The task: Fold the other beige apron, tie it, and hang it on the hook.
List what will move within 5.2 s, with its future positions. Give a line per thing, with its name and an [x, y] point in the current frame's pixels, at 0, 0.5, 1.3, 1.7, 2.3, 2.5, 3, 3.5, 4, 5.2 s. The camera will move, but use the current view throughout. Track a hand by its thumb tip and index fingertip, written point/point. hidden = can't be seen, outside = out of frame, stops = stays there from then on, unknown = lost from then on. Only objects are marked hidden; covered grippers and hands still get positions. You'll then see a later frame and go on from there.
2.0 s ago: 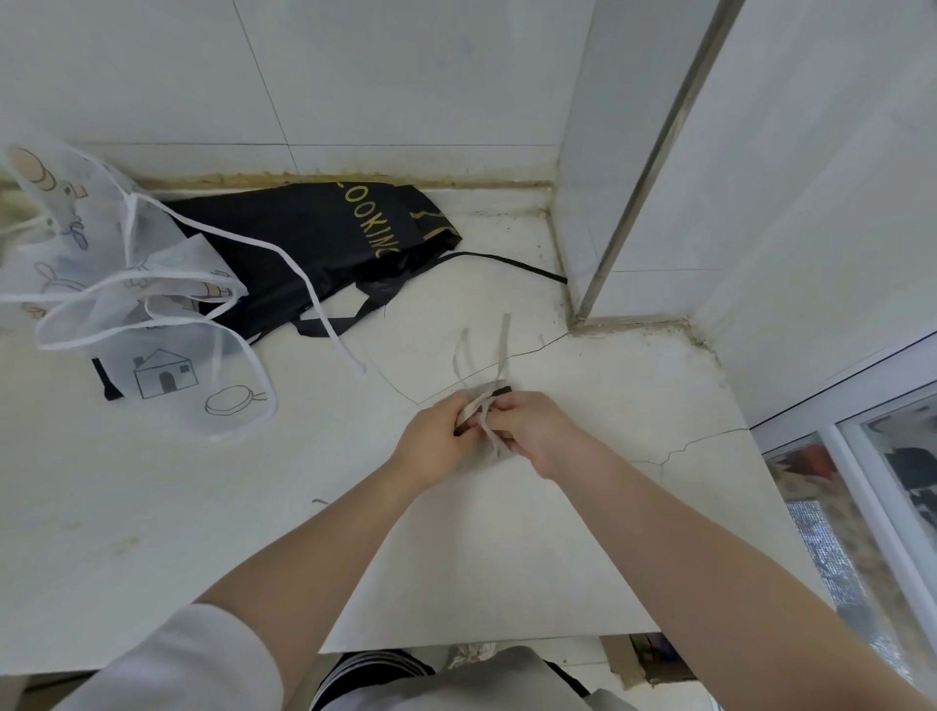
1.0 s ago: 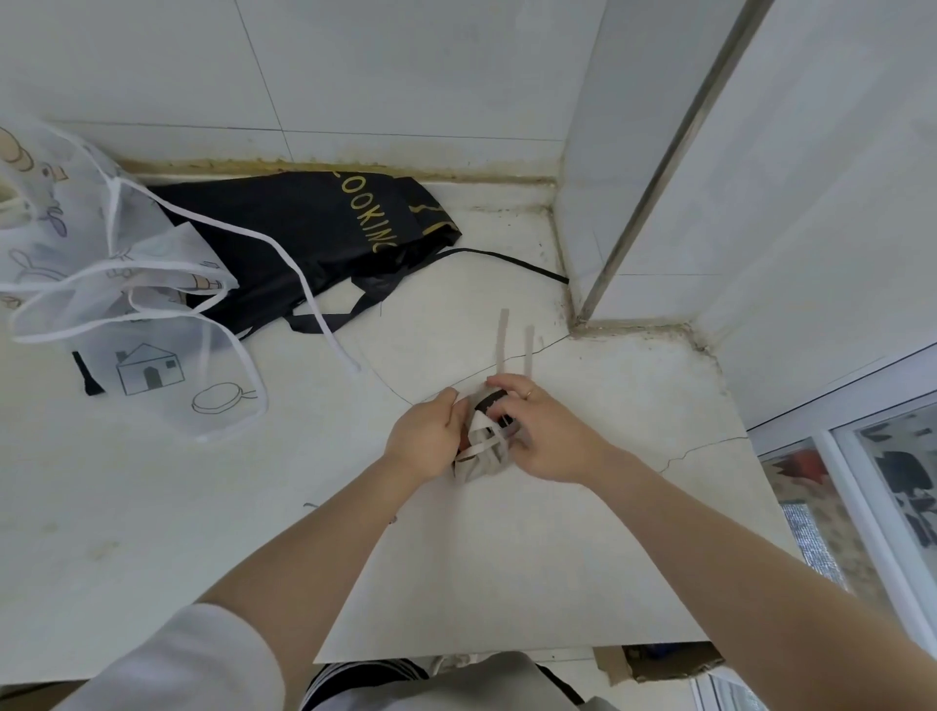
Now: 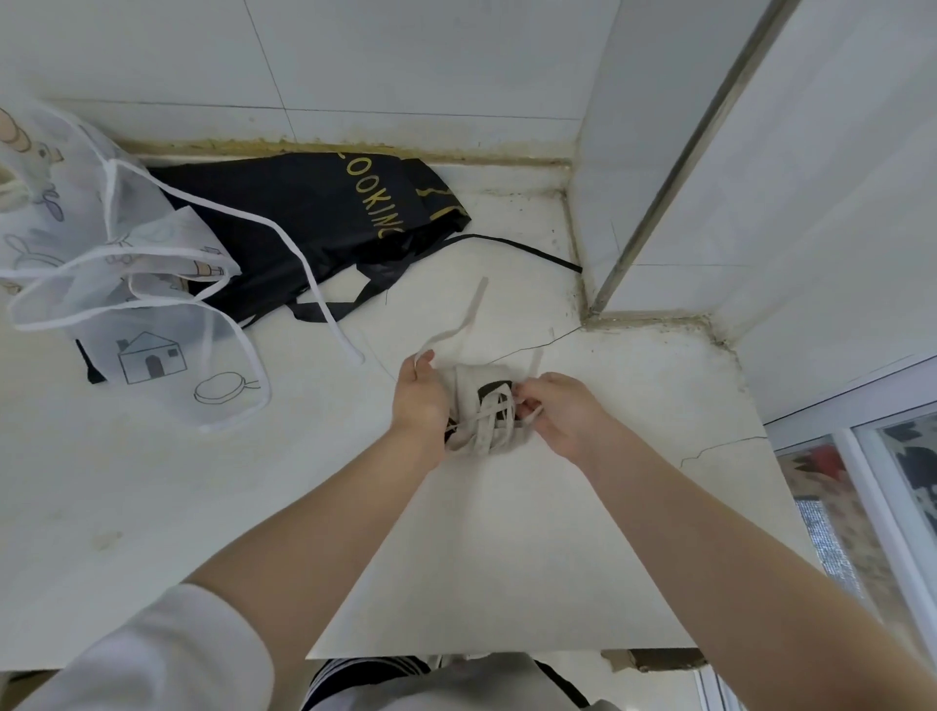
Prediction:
folded beige apron: [483, 412] [489, 475] [449, 452] [437, 443] [419, 456] [415, 458] [417, 451] [413, 456] [424, 464] [420, 449]
left hand: [417, 360]/[439, 349] [507, 427]/[503, 458] [459, 419]/[470, 444] [428, 401]/[420, 442] [408, 385]/[402, 434] [413, 396]/[396, 431] [416, 412]/[392, 442] [408, 395]/[394, 417] [451, 416]/[449, 423] [438, 405]/[433, 430]
right hand: [515, 391]/[540, 385] [519, 457]/[534, 465] [456, 392]/[443, 404] [467, 425]/[463, 431] [402, 447]/[408, 440] [424, 428]/[428, 416] [445, 359]/[429, 340] [413, 422]/[431, 432] [480, 359]/[445, 388] [408, 362]/[398, 340]

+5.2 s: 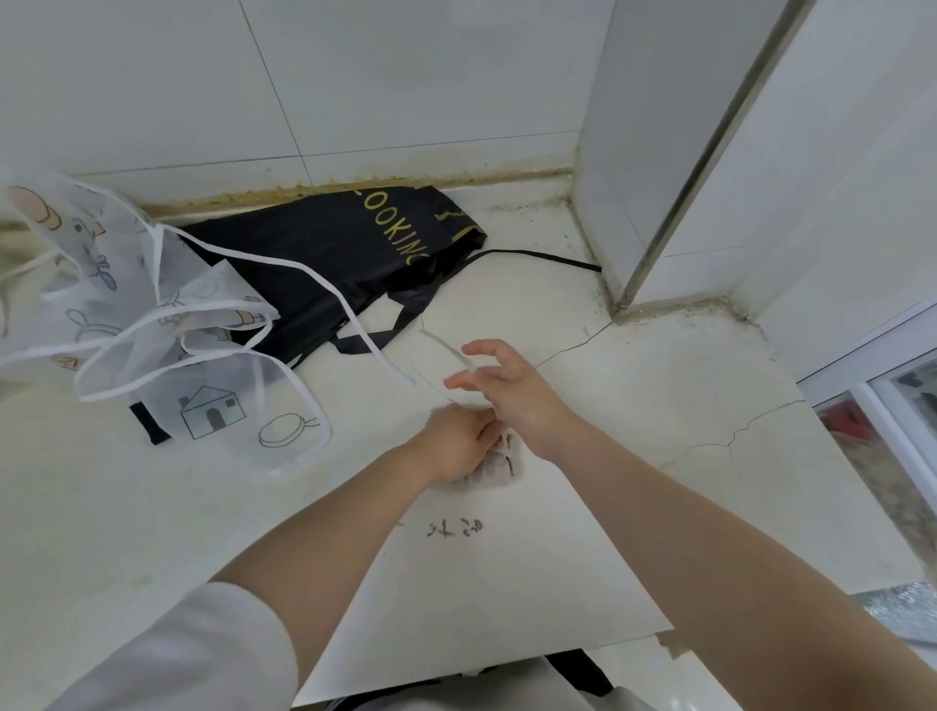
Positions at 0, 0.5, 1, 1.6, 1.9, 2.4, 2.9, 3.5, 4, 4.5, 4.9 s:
folded beige apron: [492, 459] [485, 457] [494, 449] [478, 441] [489, 425] [493, 438] [490, 421] [482, 411] [472, 427] [610, 393] outside
left hand: [499, 415]/[495, 440] [484, 411]/[489, 436] [482, 426]/[483, 409] [450, 435]/[438, 465] [463, 397]/[451, 428] [474, 386]/[466, 421] [491, 364]/[496, 396] [482, 305]/[517, 333] [484, 395]/[489, 362] [644, 369]/[632, 313] outside
right hand: [470, 377]/[457, 358] [494, 424]/[482, 411] [498, 429]/[506, 435] [527, 434]/[533, 444] [524, 390]/[538, 422] [527, 383]/[545, 403] [521, 365]/[514, 393] [498, 333]/[495, 356] [495, 337]/[514, 375] [717, 251]/[690, 255] outside

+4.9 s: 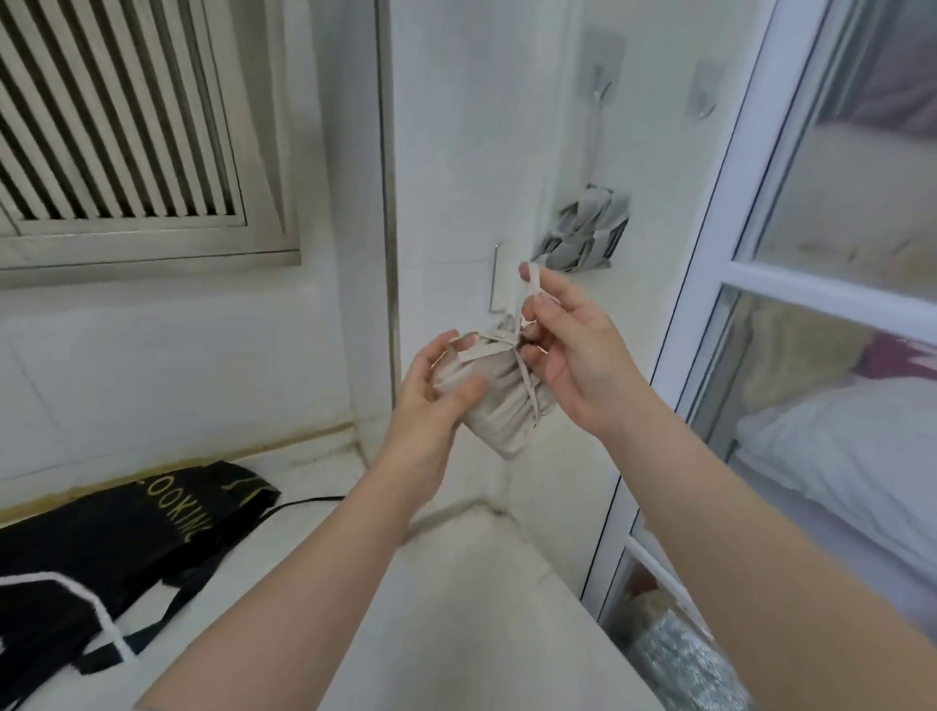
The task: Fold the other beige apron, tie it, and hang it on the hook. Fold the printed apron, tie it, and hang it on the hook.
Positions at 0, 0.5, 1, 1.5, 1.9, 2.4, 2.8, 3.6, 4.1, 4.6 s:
folded beige apron: [498, 393] [641, 131] [659, 40] [668, 96] [686, 108] stops
translucent white printed apron: [51, 583] [51, 583] [51, 583] [51, 583] [51, 583] [51, 583] outside outside outside hidden
left hand: [497, 378]/[466, 334] [656, 98]/[649, 44] outside [686, 46]/[671, 15] [641, 87]/[624, 96] [236, 339]/[241, 325] outside outside [112, 638]/[106, 554] outside
right hand: [523, 299]/[515, 266] outside outside outside/[690, 0] [663, 54]/[650, 49] [275, 301]/[272, 306] [105, 547]/[118, 561] outside [95, 699]/[107, 686] outside/[444, 697]

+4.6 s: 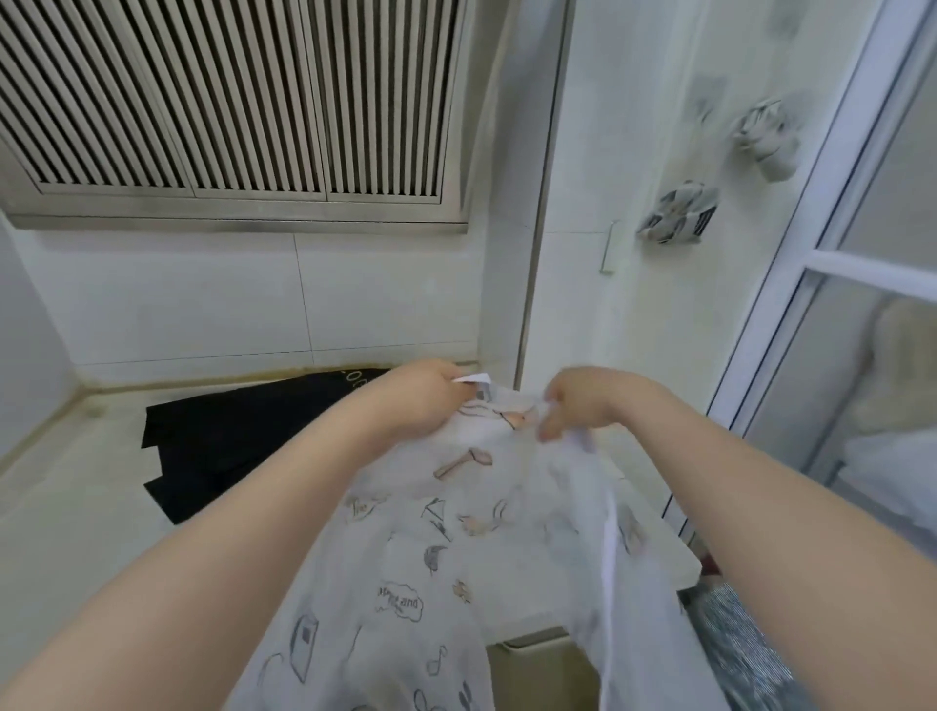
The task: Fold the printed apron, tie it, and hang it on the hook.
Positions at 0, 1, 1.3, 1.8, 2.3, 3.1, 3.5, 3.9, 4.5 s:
translucent white printed apron: [447, 550] [394, 517] [342, 463] [242, 505] [224, 489] [268, 428] [253, 379] [235, 215] [256, 324]
left hand: [482, 377]/[478, 409] [322, 385]/[317, 382] [349, 345]/[351, 356] [141, 413]/[133, 421] [270, 393]/[284, 377] [308, 373]/[294, 374] [241, 272]/[233, 275] [144, 91]/[143, 78] [158, 269]/[155, 263]
right hand: [544, 436]/[556, 429] [472, 353]/[466, 351] [391, 339]/[372, 314] [371, 493]/[410, 482] [306, 464]/[313, 460] [350, 411]/[348, 429] [387, 364]/[384, 376] [400, 111]/[386, 108] [378, 256]/[366, 242]

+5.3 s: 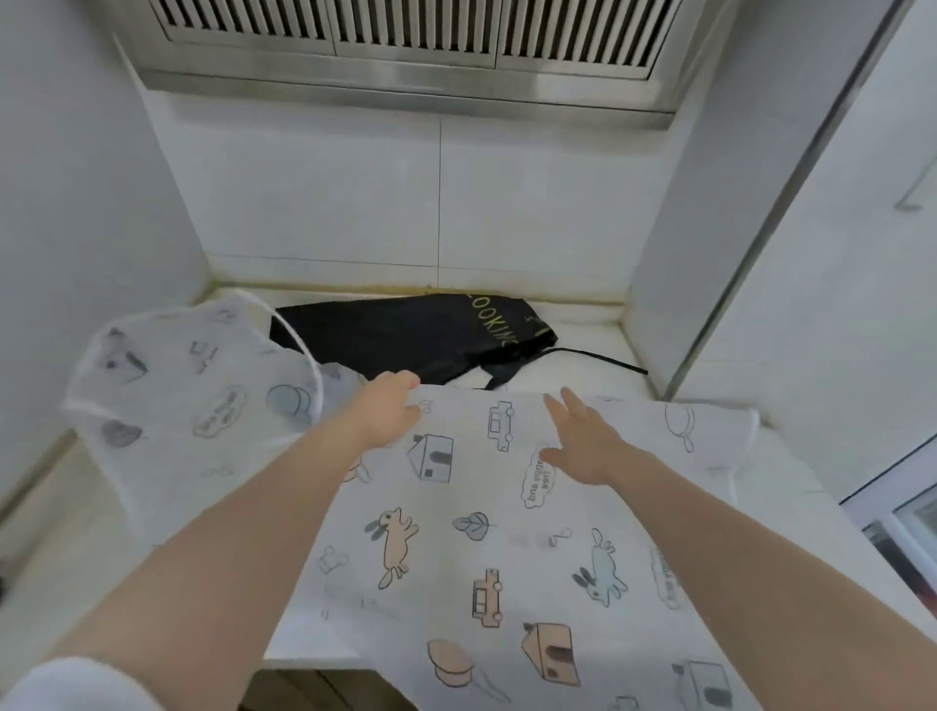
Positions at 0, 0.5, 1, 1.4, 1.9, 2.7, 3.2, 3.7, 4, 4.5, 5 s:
translucent white printed apron: [461, 528] [434, 494] [454, 442] [433, 469] [431, 443] [421, 419] [408, 444] [406, 465] [426, 433] [408, 425] [405, 438]
left hand: [417, 407]/[416, 384] [403, 385]/[426, 378] [426, 345]/[428, 328] [416, 378]/[428, 355] [427, 331]/[448, 304] [379, 300]/[388, 293] [394, 339]/[395, 347] [329, 366]/[330, 364] [375, 363]/[382, 375] [336, 284]/[338, 276] [305, 343]/[320, 322]
right hand: [540, 449]/[546, 392] [522, 423]/[527, 402] [532, 335]/[533, 330] [507, 395]/[521, 391] [466, 332]/[466, 336] [541, 340]/[528, 328] [460, 366]/[455, 345] [460, 368]/[453, 370] [501, 341]/[495, 342] [507, 351]/[498, 354] [476, 354]/[474, 341]

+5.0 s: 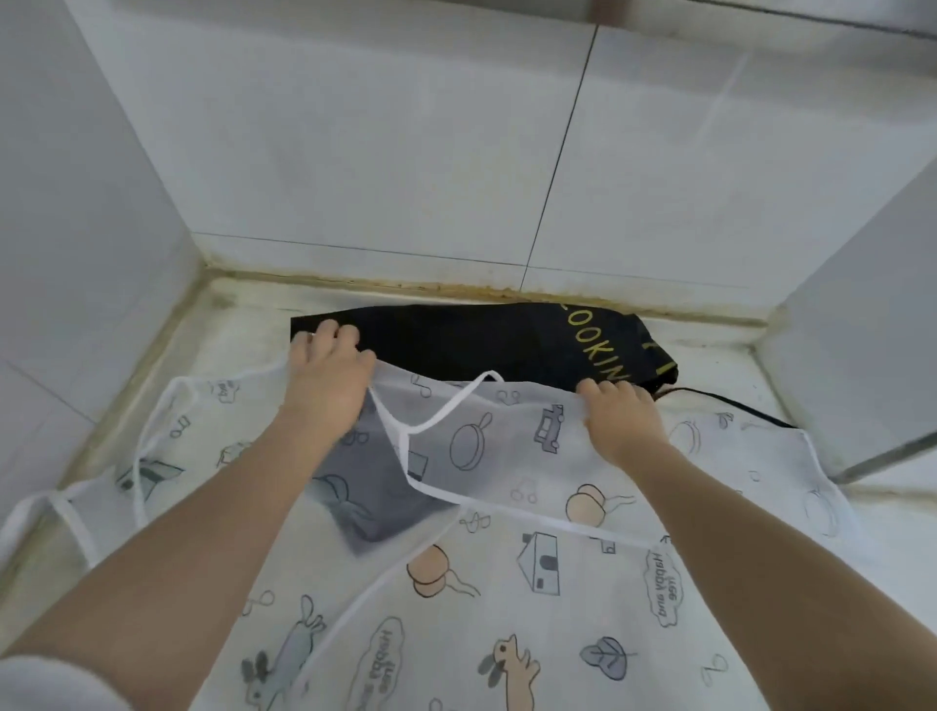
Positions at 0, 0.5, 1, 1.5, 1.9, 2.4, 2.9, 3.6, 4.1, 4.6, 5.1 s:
translucent white printed apron: [505, 564] [533, 550] [520, 547] [523, 572] [485, 586] [536, 583] [537, 614] [561, 652] [587, 678] [520, 596] [488, 550]
left hand: [345, 393]/[364, 357] [404, 376]/[400, 365] [376, 394]/[377, 396] [483, 418]/[475, 402] [468, 451]/[398, 397] [457, 462]/[443, 483] outside/[489, 683] outside/[539, 690] outside [450, 610]/[447, 577] [429, 597]/[421, 477]
right hand: [589, 412]/[582, 387] [516, 399]/[480, 338] [592, 249]/[595, 259] [655, 452]/[641, 404] [652, 493]/[656, 454] [551, 485]/[532, 474] [630, 597]/[626, 538] outside outside [625, 649]/[559, 565] [474, 561]/[467, 565]

